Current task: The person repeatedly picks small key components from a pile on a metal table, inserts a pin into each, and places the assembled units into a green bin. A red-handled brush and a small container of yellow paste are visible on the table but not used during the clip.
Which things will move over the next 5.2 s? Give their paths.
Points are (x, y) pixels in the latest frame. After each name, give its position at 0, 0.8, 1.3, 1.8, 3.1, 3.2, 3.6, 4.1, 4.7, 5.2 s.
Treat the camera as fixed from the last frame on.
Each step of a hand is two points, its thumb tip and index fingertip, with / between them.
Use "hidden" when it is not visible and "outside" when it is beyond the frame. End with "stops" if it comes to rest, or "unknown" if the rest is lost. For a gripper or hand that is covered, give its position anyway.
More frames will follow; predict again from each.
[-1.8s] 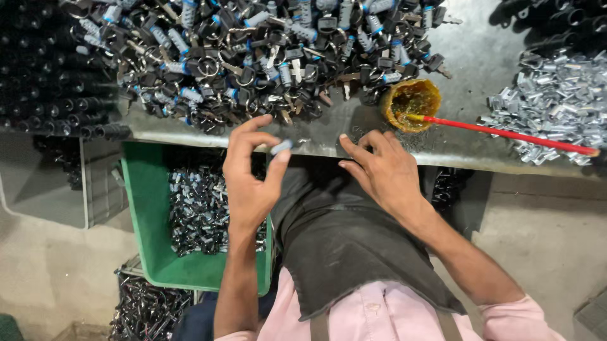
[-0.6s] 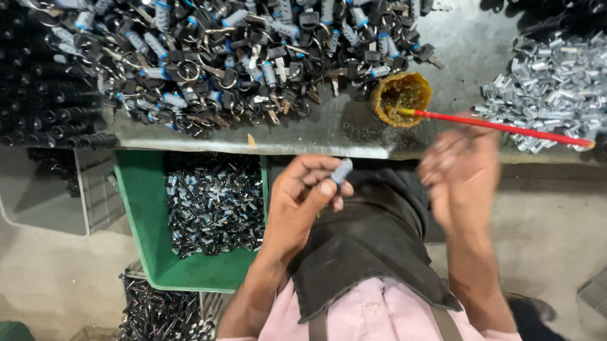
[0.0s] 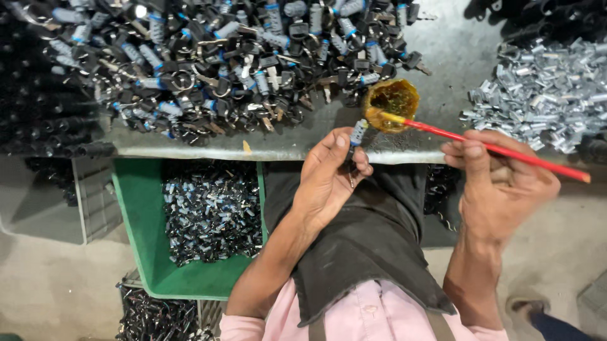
red-handled brush: (484, 146) (475, 155) (502, 143) (491, 109) (491, 109) (491, 109) (491, 109) (490, 122) (473, 129) (473, 129)
grey and blue lock cylinder: (358, 134) (330, 151) hidden hidden hidden hidden hidden hidden hidden hidden
grey and blue lock cylinder: hidden hidden hidden hidden (318, 173) (325, 174) (333, 185) (359, 134) (311, 183) hidden
left hand: (341, 137)/(354, 132) (313, 159)/(319, 156) (273, 215)/(274, 203) unknown
right hand: (473, 137)/(471, 139) (475, 151)/(471, 152) (502, 138)/(504, 134) (369, 188)/(369, 174) (332, 182)/(337, 176) (332, 183)/(338, 177) (345, 193)/(358, 175) (476, 117)/(478, 114) (414, 164)/(417, 146) (329, 170)/(328, 143)

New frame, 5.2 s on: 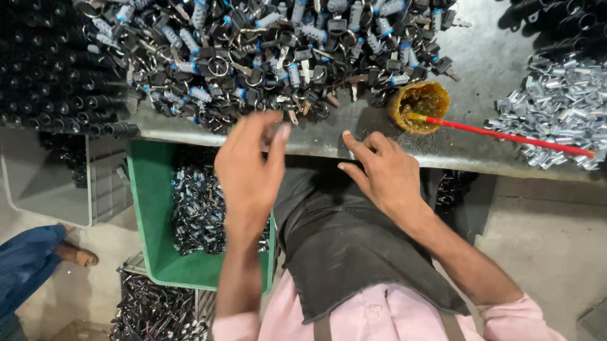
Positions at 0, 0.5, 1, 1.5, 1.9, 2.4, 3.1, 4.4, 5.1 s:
grey and blue lock cylinder: hidden (287, 58) (309, 147) (330, 158) hidden hidden hidden hidden hidden
grey and blue lock cylinder: hidden hidden hidden hidden hidden (319, 148) (271, 131) (278, 84) (251, 97)
bunch of black-headed keys: hidden hidden hidden hidden hidden (353, 177) (352, 171) (438, 197) (428, 199)
left hand: (283, 131)/(274, 122) (288, 77)/(280, 58) (324, 151)/(324, 143) (340, 161)/(337, 164) (311, 83)/(295, 66) (338, 145)/(332, 122) (308, 132)/(313, 118) (283, 84)/(276, 72) (268, 86)/(264, 77)
right hand: (344, 167)/(345, 139) (354, 174)/(354, 166) (363, 176)/(369, 170) (354, 169)/(355, 162) (353, 175)/(359, 171) (361, 162)/(357, 164) (364, 156)/(359, 159) (456, 179)/(445, 180) (445, 181)/(436, 185)

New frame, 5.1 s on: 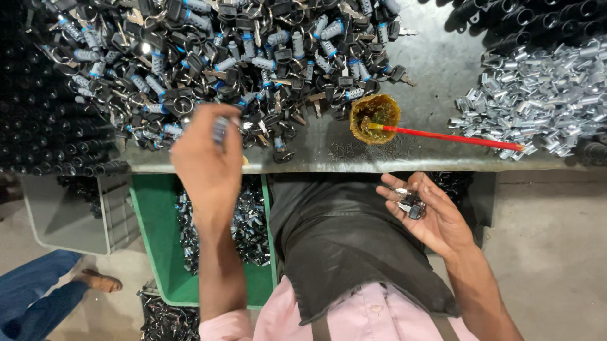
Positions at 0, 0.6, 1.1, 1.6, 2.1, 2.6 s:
grey and blue lock cylinder: (220, 130) (251, 141) (254, 143) (257, 158) (248, 128) (257, 147)
bunch of black-headed keys: (411, 205) (409, 204) (434, 199) (429, 197) (442, 195) (447, 193)
left hand: (235, 117)/(230, 109) (265, 142)/(247, 126) (263, 139)/(253, 127) (275, 149)/(256, 137) (258, 115)/(244, 110) (260, 141)/(256, 119)
right hand: (424, 186)/(417, 190) (421, 187)/(415, 191) (449, 182)/(440, 183) (446, 180)/(438, 182) (462, 181)/(452, 181) (465, 177)/(456, 177)

